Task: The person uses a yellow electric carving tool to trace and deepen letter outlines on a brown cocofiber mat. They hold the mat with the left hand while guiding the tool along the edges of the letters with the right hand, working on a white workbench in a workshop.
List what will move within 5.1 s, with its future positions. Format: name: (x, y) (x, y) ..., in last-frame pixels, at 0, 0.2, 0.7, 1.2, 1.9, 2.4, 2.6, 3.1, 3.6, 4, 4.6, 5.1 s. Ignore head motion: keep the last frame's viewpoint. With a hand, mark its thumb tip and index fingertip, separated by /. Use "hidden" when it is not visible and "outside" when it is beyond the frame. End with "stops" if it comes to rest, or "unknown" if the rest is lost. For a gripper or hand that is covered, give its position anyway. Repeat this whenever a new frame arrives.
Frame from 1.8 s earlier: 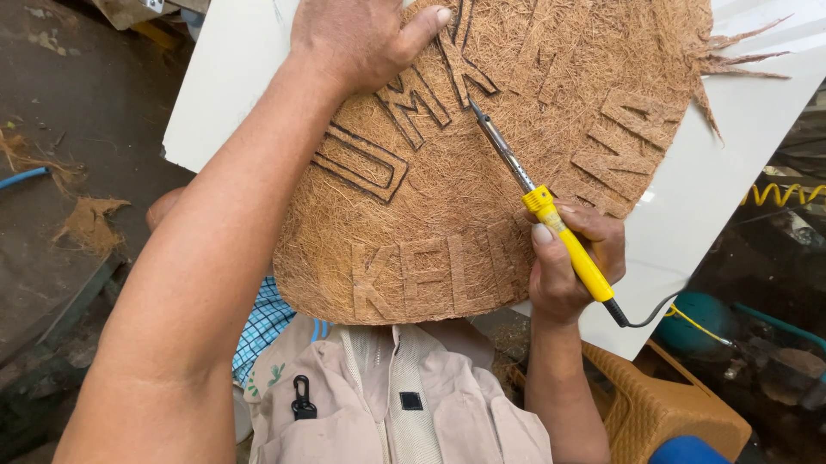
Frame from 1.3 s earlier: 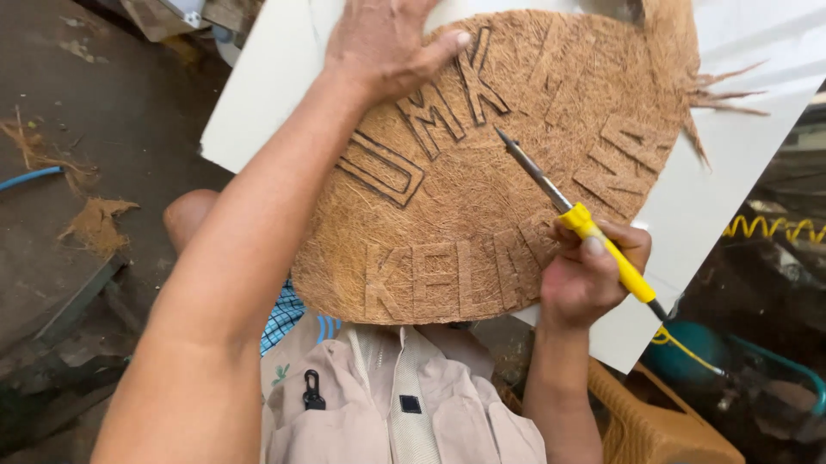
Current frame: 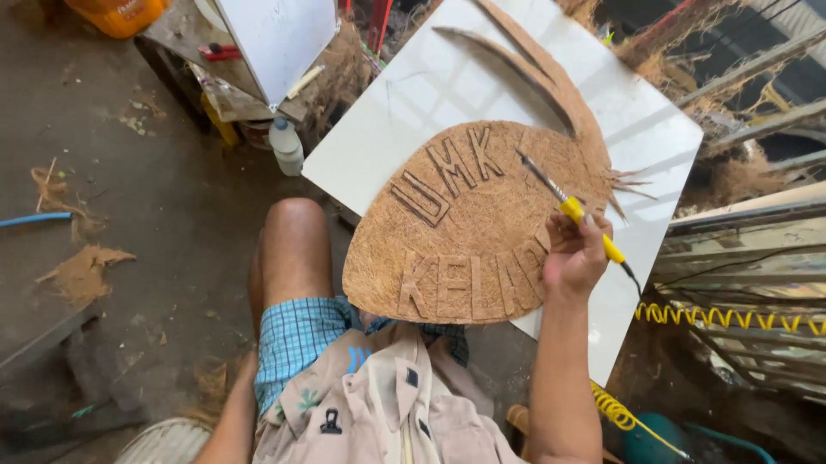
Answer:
yellow electric carving tool: (576, 213) (570, 199) (532, 208) (548, 220) (607, 211) (639, 242) (664, 280) (662, 247) (604, 211) (606, 219) (601, 215) (586, 194)
brown lettered cocofiber mat: (484, 219) (484, 219) (484, 219) (480, 212) (496, 213) (518, 226) (518, 226) (542, 244) (541, 248) (541, 248) (541, 248) (543, 240)
left hand: (261, 322)/(262, 339) (251, 304)/(256, 309) (395, 168)/(386, 143) (432, 132)/(429, 106) (443, 149)/(439, 139) (458, 166)/(451, 140) (396, 223)/(385, 209) (472, 305)/(465, 285) (438, 212)/(441, 190) (439, 58)/(442, 26) (451, 63)/(452, 8) (533, 148)/(532, 145)
right hand: (589, 218)/(590, 219) (583, 203)/(585, 202) (537, 215)/(545, 207) (555, 229)/(564, 223) (614, 217)/(618, 212) (649, 254)/(652, 248) (676, 295)/(677, 287) (672, 257)/(674, 250) (607, 216)/(610, 210) (612, 226)/(613, 219) (604, 223)/(609, 217) (586, 201)/(595, 196)

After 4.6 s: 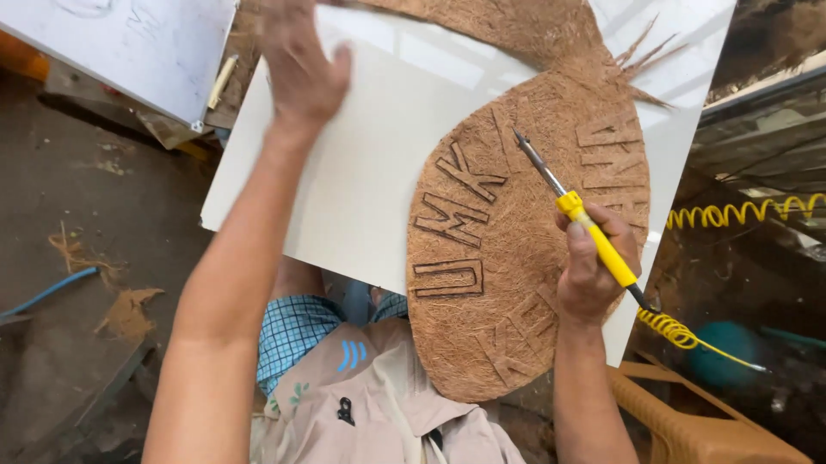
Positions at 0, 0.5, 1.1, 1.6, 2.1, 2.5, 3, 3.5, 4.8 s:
yellow electric carving tool: (576, 210) (551, 184) (547, 180) stops
left hand: (343, 33)/outside (480, 121)/(480, 115) stops
right hand: (579, 224)/(588, 209) (551, 196)/(565, 183) (549, 195)/(561, 181) (546, 195)/(560, 180) (543, 192)/(557, 180) (545, 193)/(557, 181) stops

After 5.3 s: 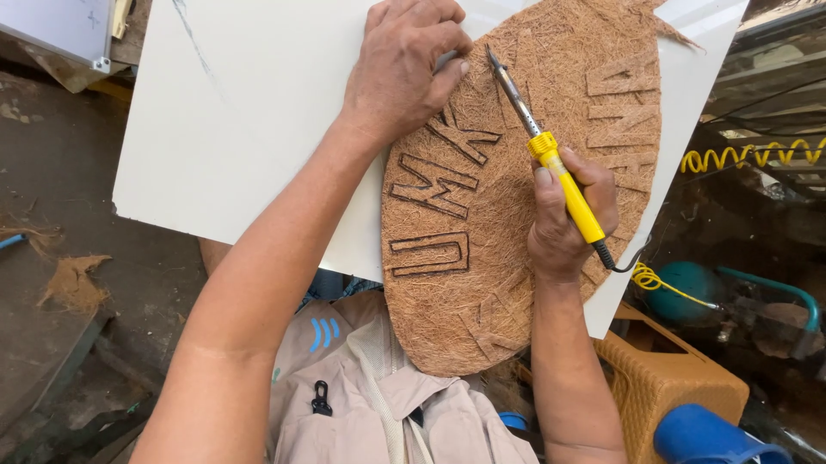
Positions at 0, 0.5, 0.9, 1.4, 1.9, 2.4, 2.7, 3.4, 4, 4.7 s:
yellow electric carving tool: (546, 151) (546, 153) (548, 154) (550, 155) (552, 155) (553, 158) (553, 160) (554, 165) stops
right hand: (548, 169)/(564, 155) (548, 170)/(565, 156) (550, 172)/(564, 160) (552, 174)/(565, 160) (554, 172)/(565, 163) (556, 176)/(566, 163) (553, 179)/(565, 166) (553, 183)/(568, 170) (550, 185)/(567, 172) (551, 188)/(563, 178)

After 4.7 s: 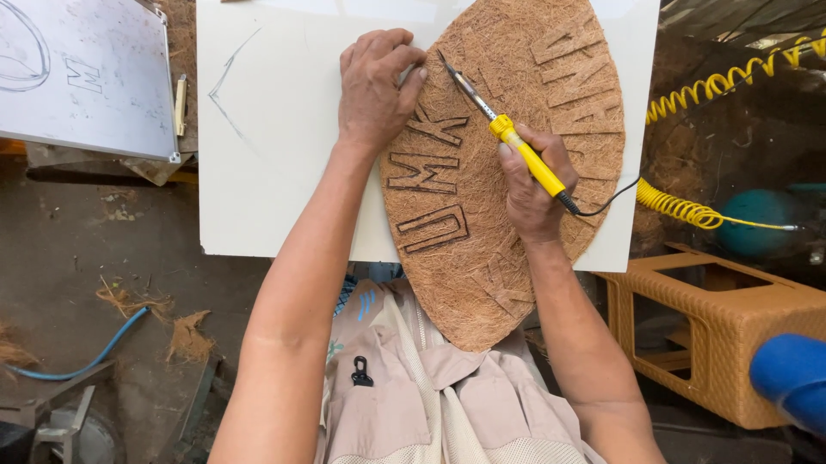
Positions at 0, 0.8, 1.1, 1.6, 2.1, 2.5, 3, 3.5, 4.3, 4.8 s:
yellow electric carving tool: (506, 130) (507, 132) (507, 132) (507, 133) (516, 136) (518, 147) (506, 139) stops
right hand: (507, 145)/(517, 135) (509, 147)/(520, 138) (509, 146)/(520, 137) (509, 147)/(521, 138) (520, 146)/(527, 139) (525, 162)/(534, 150) (511, 153)/(522, 139) stops

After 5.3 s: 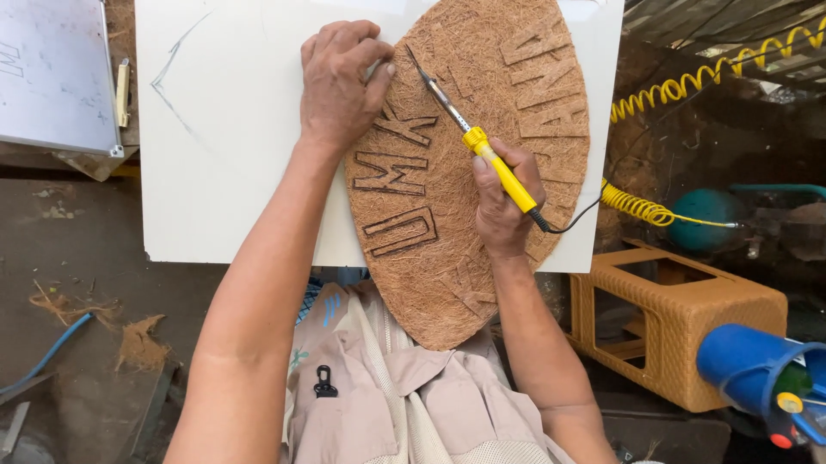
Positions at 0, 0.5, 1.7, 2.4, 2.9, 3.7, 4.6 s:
yellow electric carving tool: (479, 143) (480, 144) (482, 148) (483, 148) (501, 156) (483, 152) (482, 154)
right hand: (482, 159)/(491, 147) (482, 161)/(492, 149) (483, 162)/(494, 152) (485, 163)/(496, 155) (508, 173)/(515, 162) (489, 167)/(500, 153) (489, 171)/(498, 158)

